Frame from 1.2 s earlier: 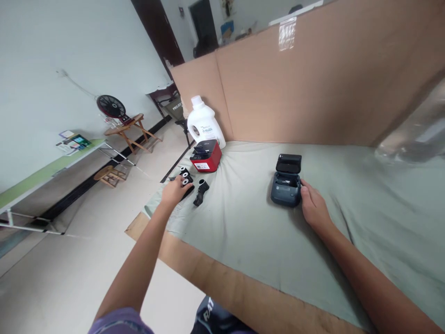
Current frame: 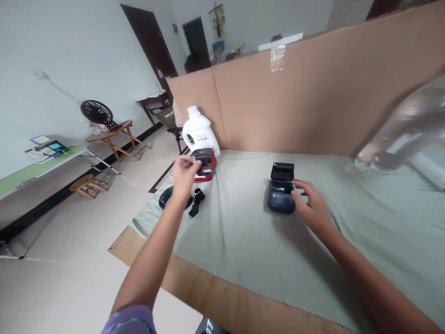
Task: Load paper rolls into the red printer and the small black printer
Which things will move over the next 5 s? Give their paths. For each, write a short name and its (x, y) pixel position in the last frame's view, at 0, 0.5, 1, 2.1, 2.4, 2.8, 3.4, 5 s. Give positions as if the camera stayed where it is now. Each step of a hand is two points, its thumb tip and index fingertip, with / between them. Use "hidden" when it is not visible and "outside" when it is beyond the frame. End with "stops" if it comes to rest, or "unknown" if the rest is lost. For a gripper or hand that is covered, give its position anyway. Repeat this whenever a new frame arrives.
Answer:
small black printer: (281, 192) (281, 192) (281, 192) (281, 192) (281, 190) (280, 195) (280, 196) (389, 193)
paper roll with marbled black strip: (197, 165) (277, 183) (278, 183) (280, 185) (279, 188) (280, 199) (411, 200) (411, 200)
left hand: (200, 160)/(193, 159) (280, 186)/(266, 179) (279, 201)/(269, 186) (282, 208)/(273, 194) (282, 207)/(279, 197) (285, 212)/(290, 209) (273, 187)/(268, 177) (296, 181)/(297, 177)
right hand: (293, 190)/(289, 183) (284, 185)/(275, 181) (285, 178)/(277, 180) (284, 187)/(278, 181) (284, 176)/(286, 170) (286, 187)/(284, 183) (285, 190)/(283, 181) unknown

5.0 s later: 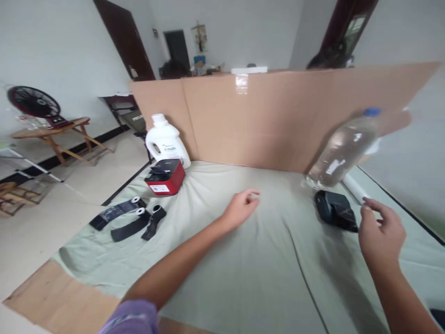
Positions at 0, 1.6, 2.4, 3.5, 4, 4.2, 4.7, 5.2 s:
red printer with black lid: (165, 177) (243, 212) (243, 211) stops
paper roll with glossy black strip: (138, 202) (138, 202) (138, 202) (138, 202) (138, 202) (138, 202) (124, 178) (226, 202)
white paper roll with short black strip: (159, 173) (243, 208) (243, 206) (154, 179) (157, 188) (152, 188) stops
left hand: (257, 199)/(259, 195) (226, 208)/(229, 196) (236, 195)/(243, 196) (151, 171)/(148, 177) (151, 175)/(145, 182) (146, 188)/(140, 192) (129, 182)/(129, 180) (236, 207)/(228, 188)

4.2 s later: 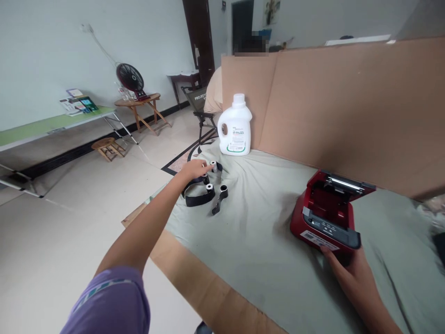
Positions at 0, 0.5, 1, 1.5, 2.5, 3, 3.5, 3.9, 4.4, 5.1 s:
red printer with black lid: (328, 221) (327, 219) (327, 219) (327, 219) (330, 221) (324, 219) (324, 221) (291, 201) stops
paper roll with glossy black strip: (205, 179) (223, 156) (334, 212) (334, 213) (335, 235) (326, 234) (325, 236) (288, 212) stops
white paper roll with short black strip: (215, 167) (215, 167) (215, 167) (215, 167) (215, 167) (215, 167) (215, 167) (215, 167) (209, 166) (190, 179)
left hand: (213, 166)/(206, 169) (224, 161)/(219, 158) (342, 220)/(334, 195) (340, 249)/(328, 217) (334, 230)/(329, 215) (310, 210)/(306, 201) (308, 208)/(309, 203) (270, 184)/(274, 190) (208, 167)/(209, 163) (250, 182)/(248, 182)
right hand: (324, 245)/(334, 232) (347, 240)/(345, 222) (347, 207)/(334, 194) (328, 210)/(316, 201) (352, 223)/(356, 207) (350, 227)/(351, 204) (338, 242)/(345, 214) (289, 221)/(310, 193) (289, 223)/(309, 197) (284, 221)/(305, 192)

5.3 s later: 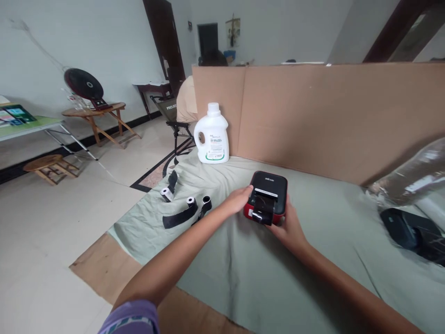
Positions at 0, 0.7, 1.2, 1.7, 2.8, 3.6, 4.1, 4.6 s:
small black printer: (408, 230) (408, 230) (408, 230) (408, 235) (295, 212) (287, 212) stops
red printer with black lid: (266, 198) (208, 169) stops
paper roll with marbled black strip: (431, 243) (431, 243) (431, 243) hidden (299, 221) (290, 219) stops
paper roll with glossy black strip: (263, 210) (203, 175) stops
right hand: (261, 216)/(274, 187) (207, 183)/(223, 163) (313, 198)/(318, 184) (380, 221)/(395, 215) (308, 203)/(305, 198) (310, 216)/(306, 206) stops

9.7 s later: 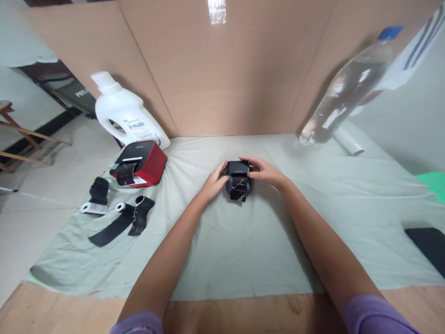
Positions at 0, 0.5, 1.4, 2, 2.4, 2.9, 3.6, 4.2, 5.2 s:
small black printer: (238, 180) (241, 176) (242, 164) (243, 170) (240, 172) stops
paper roll with long black strip: (124, 210) (124, 210) (124, 210) (124, 210) (109, 204) (216, 166) (231, 163) (236, 165) (237, 168)
paper roll with marbled black strip: (238, 186) (240, 172) (155, 168) (157, 177) (157, 182) (158, 187) stops
left hand: (228, 176)/(228, 159) (229, 177)/(229, 159) (229, 175)/(231, 161) (231, 175)/(231, 159) (230, 176)/(231, 161) (209, 148)/(219, 149) (237, 166)/(234, 157) (219, 167)/(222, 161) (231, 175)/(230, 169)
right hand: (246, 175)/(238, 160) (242, 168)/(242, 166) (151, 168)/(154, 167) (107, 205)/(115, 201) (114, 209)/(109, 203) (219, 168)/(213, 165) (238, 165)/(233, 160) (243, 167)/(240, 164) (245, 166)/(242, 163)

